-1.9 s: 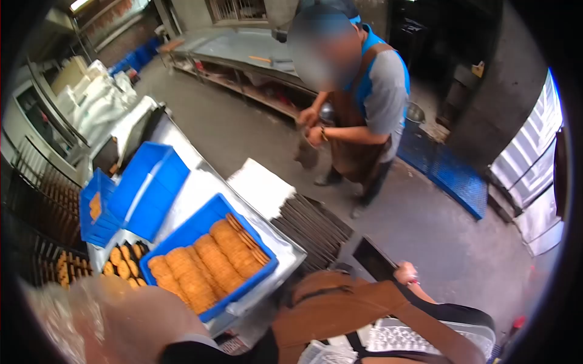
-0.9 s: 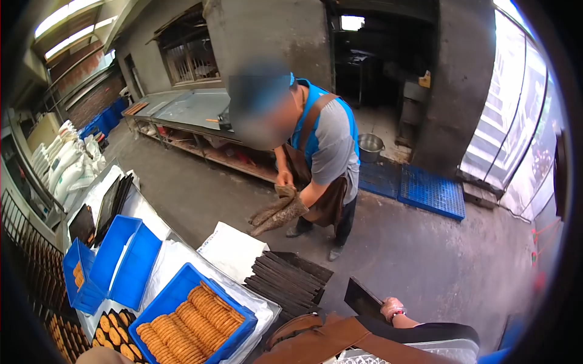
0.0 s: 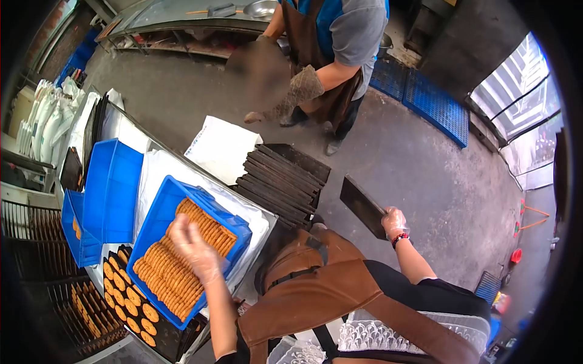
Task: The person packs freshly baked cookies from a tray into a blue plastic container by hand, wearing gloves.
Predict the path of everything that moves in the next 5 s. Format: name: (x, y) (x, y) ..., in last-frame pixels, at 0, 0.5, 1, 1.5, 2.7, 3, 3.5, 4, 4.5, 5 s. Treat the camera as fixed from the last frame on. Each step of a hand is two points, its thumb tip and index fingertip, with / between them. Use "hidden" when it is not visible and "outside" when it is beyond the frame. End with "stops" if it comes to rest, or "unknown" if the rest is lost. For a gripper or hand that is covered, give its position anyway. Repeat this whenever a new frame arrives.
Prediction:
black baking tray: (363, 207) (339, 159) (294, 154) (289, 162) hidden hidden hidden hidden hidden hidden
stack of golden cookies: hidden hidden hidden hidden (144, 333) (144, 333) (147, 329) (154, 336) (146, 345) (143, 338)
left hand: (191, 224)/(186, 216) (228, 218)/(214, 210) (226, 219)/(215, 211) (224, 221)/(216, 212) (184, 345)/(175, 343) (161, 341)/(153, 341) (155, 329)/(138, 324) (154, 339)/(146, 336) (150, 346)/(139, 343) (140, 340)/(140, 335)
right hand: (386, 217)/(383, 212) (351, 169)/(348, 166) (301, 162)/(302, 161) (295, 168)/(298, 159) (167, 301)/(168, 300) (154, 315)/(152, 313) (159, 339)/(156, 337) (148, 322)/(145, 316) (149, 318)/(143, 311) (137, 317)/(137, 303)

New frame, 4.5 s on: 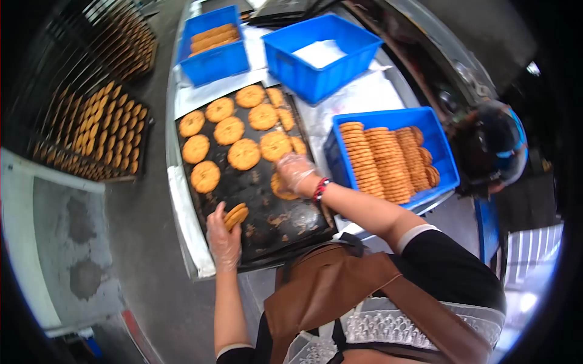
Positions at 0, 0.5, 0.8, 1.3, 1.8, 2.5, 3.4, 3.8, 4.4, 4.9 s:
stack of golden cookies: (235, 217) (238, 204) (246, 196) (353, 162) (379, 125) (385, 126) (378, 129) stops
stack of golden cookies: (284, 185) (280, 174) (282, 192) (283, 193) (283, 193) (283, 193) (283, 193) (285, 192) (290, 191) (286, 199)
left hand: (235, 224)/(225, 206) (234, 203)/(228, 197) (239, 195)/(236, 185) (337, 152)/(342, 148) (375, 154)/(367, 151) (387, 133)/(381, 115) (323, 133)/(314, 130) (278, 189)/(273, 184) (288, 184)/(280, 174) (296, 204)/(267, 187)
right hand: (283, 185)/(283, 171) (276, 170)/(285, 156) (278, 192)/(280, 174) (367, 174)/(356, 164) (385, 125)/(378, 115) (391, 119)/(383, 127) (386, 123)/(381, 130) (374, 128)/(382, 128) (387, 117)/(378, 130) (414, 131)/(406, 131)

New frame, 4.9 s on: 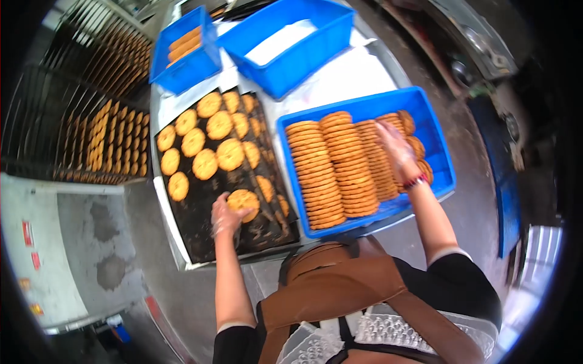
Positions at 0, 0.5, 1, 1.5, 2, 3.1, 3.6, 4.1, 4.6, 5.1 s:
stack of golden cookies: (243, 205) (233, 158) (207, 166) (211, 174) (188, 185) (171, 168) (233, 205) (244, 229) (240, 228) (244, 229)
stack of golden cookies: (193, 142) (193, 142) (193, 142) (193, 142) (193, 142) (193, 142) (193, 142) (200, 142) (170, 137) (177, 137)
left hand: (251, 210)/(225, 194) (236, 160)/(220, 145) (210, 166)/(195, 165) (216, 183)/(199, 168) (186, 187)/(172, 181) (179, 170)/(155, 155) (222, 207)/(226, 175) (203, 150)/(181, 138) (169, 137)/(167, 136) (175, 137)/(156, 136)
right hand: (380, 125)/(377, 123) (362, 175)/(364, 163) (297, 197)/(296, 178) (254, 227)/(253, 208) (244, 237)/(247, 219) (248, 239)/(254, 224) (238, 207)/(239, 192) (240, 233)/(246, 208) (235, 232)/(241, 211) (240, 239)/(250, 214)

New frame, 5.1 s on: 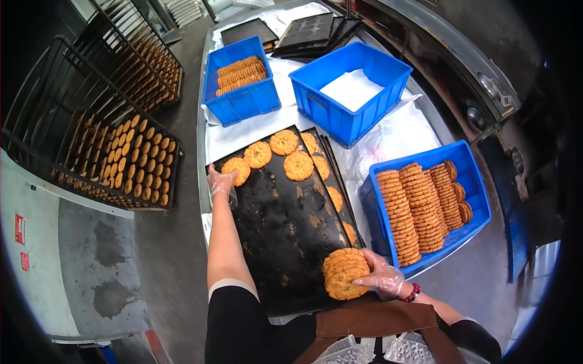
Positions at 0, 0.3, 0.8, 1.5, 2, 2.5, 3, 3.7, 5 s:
stack of golden cookies: (346, 273) (345, 276) (351, 273) (356, 270) (362, 270) (360, 273) (466, 218) (447, 221) (449, 227)
stack of golden cookies: (235, 171) (238, 173) (249, 161) (269, 153) (289, 142) (304, 175) (306, 183) (460, 187) (448, 210)
left hand: (236, 171)/(209, 166) (244, 174)/(213, 167) (249, 160)/(238, 158) (273, 146)/(264, 143) (295, 138)/(276, 134) (310, 174)/(305, 163) (313, 183)/(291, 157) (465, 198)/(470, 176) (458, 228)/(452, 196)
right hand: (352, 283)/(353, 258) (350, 286)/(351, 260) (358, 283)/(356, 256) (365, 280)/(363, 254) (371, 280)/(370, 254) (371, 283)/(377, 251) (469, 228)/(478, 204) (461, 233)/(457, 217) (463, 217)/(454, 218)

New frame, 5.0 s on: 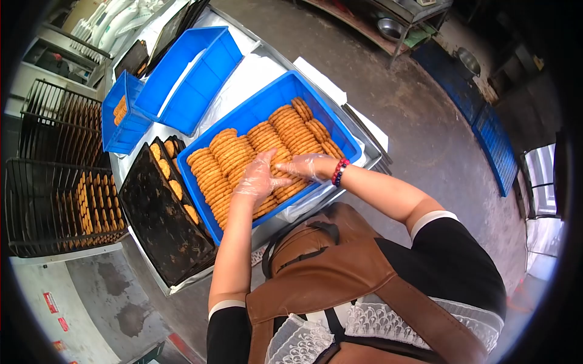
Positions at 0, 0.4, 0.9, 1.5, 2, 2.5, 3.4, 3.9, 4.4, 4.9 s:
black baking tray: (164, 217) (164, 217) (164, 217) (162, 223) (148, 229) (130, 185) (386, 106) (365, 123) (367, 131) hidden
left hand: (289, 185)/(273, 148) (288, 181)/(265, 147) (193, 233)/(194, 233) (194, 272)/(207, 267) (154, 277)/(152, 266) (155, 286)/(155, 259) (303, 177)/(299, 190) (295, 180)/(295, 191) (276, 180)/(277, 179) (196, 218)/(175, 211)
right hand: (274, 174)/(297, 169) (272, 155)/(289, 143) (258, 170)/(258, 148) (207, 259)/(207, 255) (169, 276)/(167, 274) (183, 284)/(177, 281) (409, 127)/(403, 120) (374, 137)/(374, 138) (379, 130)/(378, 131) (338, 104)/(336, 109)

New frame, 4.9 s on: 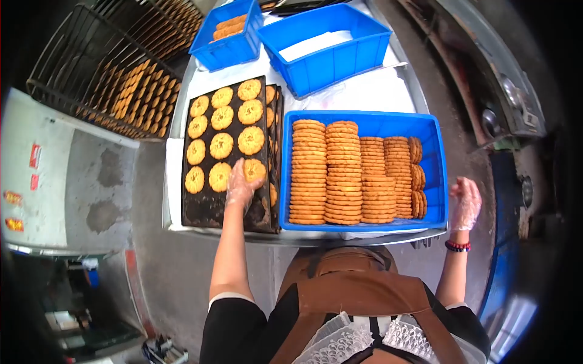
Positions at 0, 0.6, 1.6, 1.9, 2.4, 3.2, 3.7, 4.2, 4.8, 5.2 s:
stack of golden cookies: (253, 171) (227, 179) (198, 181) (191, 180) (197, 154) (197, 150) (190, 159) (193, 179) (206, 195) (207, 195)
stack of golden cookies: (251, 140) (250, 141) (265, 139) (268, 143) (267, 114) (239, 149) (237, 161) (241, 117) (217, 135) (338, 124)
left hand: (261, 180)/(242, 159) (228, 178)/(217, 172) (201, 185)/(192, 179) (199, 187)/(181, 174) (198, 154)/(189, 152) (199, 151)/(188, 143) (200, 167)/(181, 148) (191, 179)/(193, 176) (204, 196)/(203, 190) (202, 194)/(203, 188)
right hand: (464, 179)/(458, 180) (237, 154)/(245, 142) (242, 148)/(251, 129) (247, 148)/(251, 132) (253, 120)/(252, 107) (218, 158)/(224, 139) (222, 154)/(207, 141) (217, 119)/(235, 101) (208, 133)/(210, 125) (321, 144)/(332, 109)

